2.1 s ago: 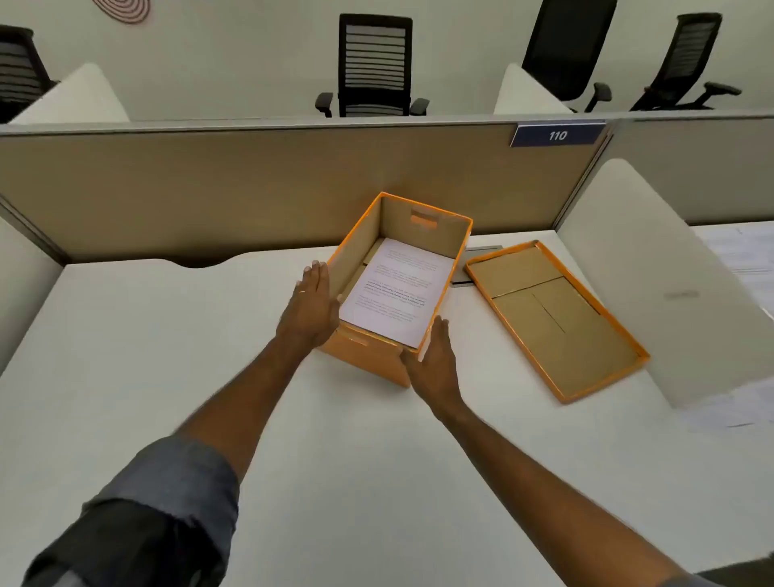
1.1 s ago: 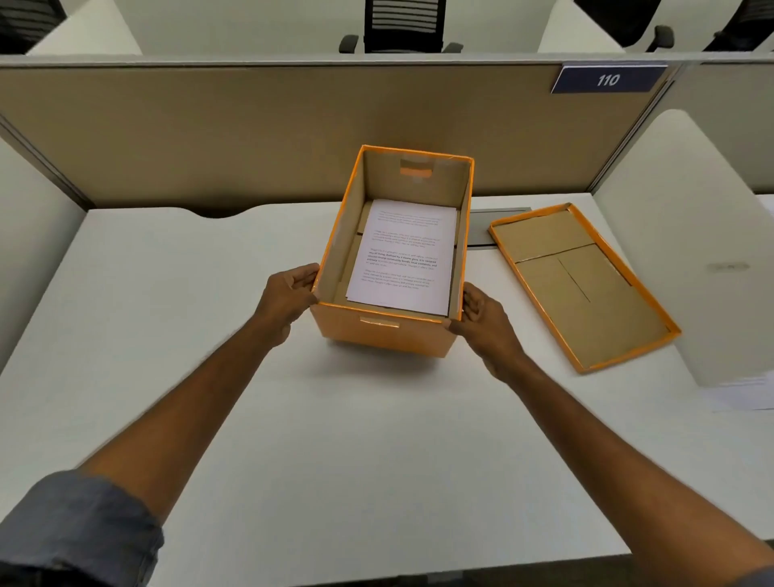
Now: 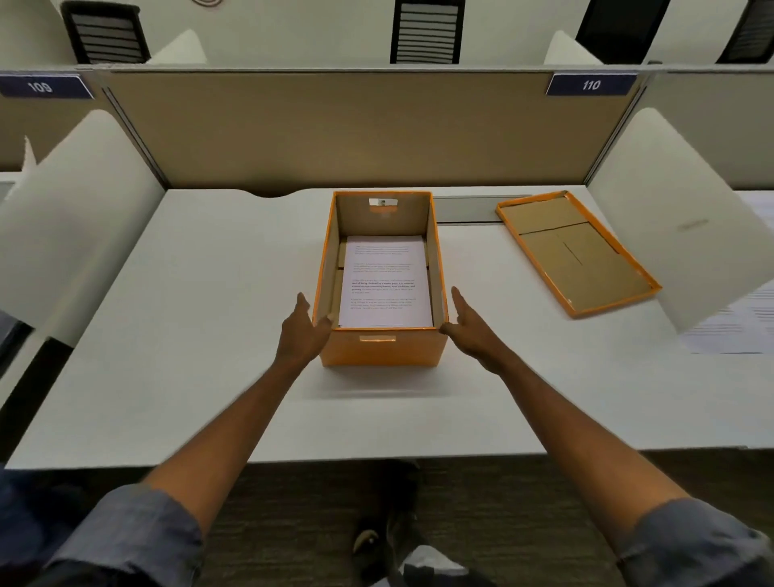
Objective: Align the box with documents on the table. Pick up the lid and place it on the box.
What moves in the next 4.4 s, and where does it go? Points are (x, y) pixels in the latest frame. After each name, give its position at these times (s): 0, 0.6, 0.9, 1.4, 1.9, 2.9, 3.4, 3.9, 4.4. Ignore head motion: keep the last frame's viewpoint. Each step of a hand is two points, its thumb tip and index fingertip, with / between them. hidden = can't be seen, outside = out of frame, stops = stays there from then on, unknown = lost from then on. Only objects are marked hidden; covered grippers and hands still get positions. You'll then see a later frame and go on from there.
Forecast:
orange box lid: (577, 253) (577, 253) (577, 253) (577, 253) (571, 251) (553, 246) (558, 224) (519, 206) (543, 118)
left hand: (329, 316)/(309, 299) (515, 324)/(492, 284) (597, 309)/(575, 275) (626, 307)/(606, 288) (588, 322)/(564, 305) (543, 302)/(536, 279) (504, 284)/(501, 251) (504, 256)/(557, 241) (540, 165)/(530, 130)
right hand: (440, 322)/(455, 288) (581, 319)/(602, 292) (646, 310)/(668, 286) (650, 294)/(657, 275) (636, 291)/(640, 275) (627, 297)/(611, 272) (627, 304)/(635, 271) (604, 276)/(609, 257) (542, 220)/(512, 231)

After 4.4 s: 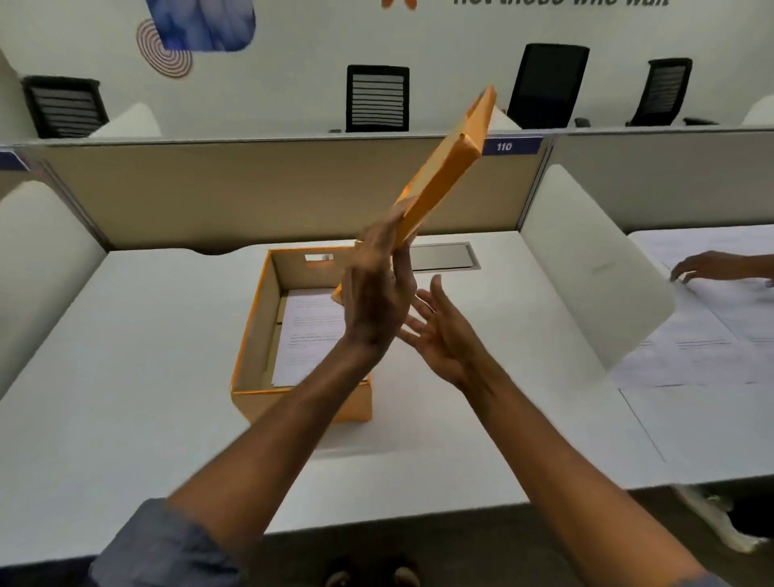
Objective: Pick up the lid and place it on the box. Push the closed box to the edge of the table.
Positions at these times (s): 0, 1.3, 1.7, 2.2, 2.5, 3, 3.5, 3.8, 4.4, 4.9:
orange cardboard box: (302, 333) (302, 333) (302, 333) (302, 333) (302, 333) (302, 333) (302, 333) (302, 333) (310, 419) (310, 424)
orange box lid: (426, 188) (301, 312) (306, 319) (319, 330) (318, 335) (314, 335) (306, 310) (303, 314) (297, 317) (295, 322)
left hand: (402, 236)/(389, 206) (241, 370)/(225, 354) (220, 338)/(226, 359) (278, 262)/(277, 250) (293, 266)/(285, 251) (294, 265)/(285, 251) (282, 336)/(279, 315) (282, 339)/(279, 315) (237, 367)/(233, 350) (233, 377)/(233, 362)
right hand: (431, 279)/(416, 287) (345, 335)/(355, 323) (350, 329)/(370, 319) (312, 270)/(330, 247) (314, 274)/(331, 249) (314, 273)/(333, 249) (307, 348)/(321, 318) (305, 352)/(318, 321) (343, 376)/(351, 362) (342, 377)/(352, 363)

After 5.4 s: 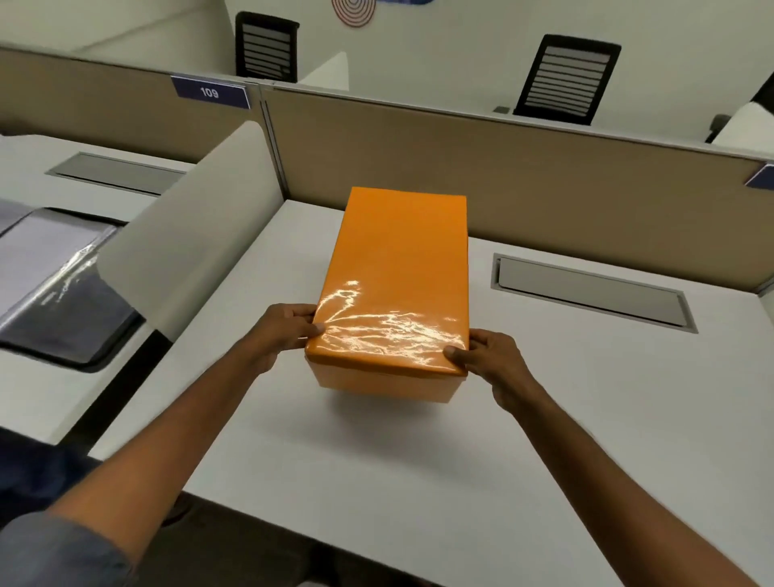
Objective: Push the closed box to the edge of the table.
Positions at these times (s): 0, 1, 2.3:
orange cardboard box: (385, 382) (270, 272) (268, 268)
orange box lid: (397, 276) (270, 191) (262, 191)
left hand: (316, 322)/(317, 307) (246, 225)/(246, 211) (262, 231)/(254, 211)
right hand: (439, 345)/(446, 331) (294, 242)/(317, 234) (301, 245)/(321, 221)

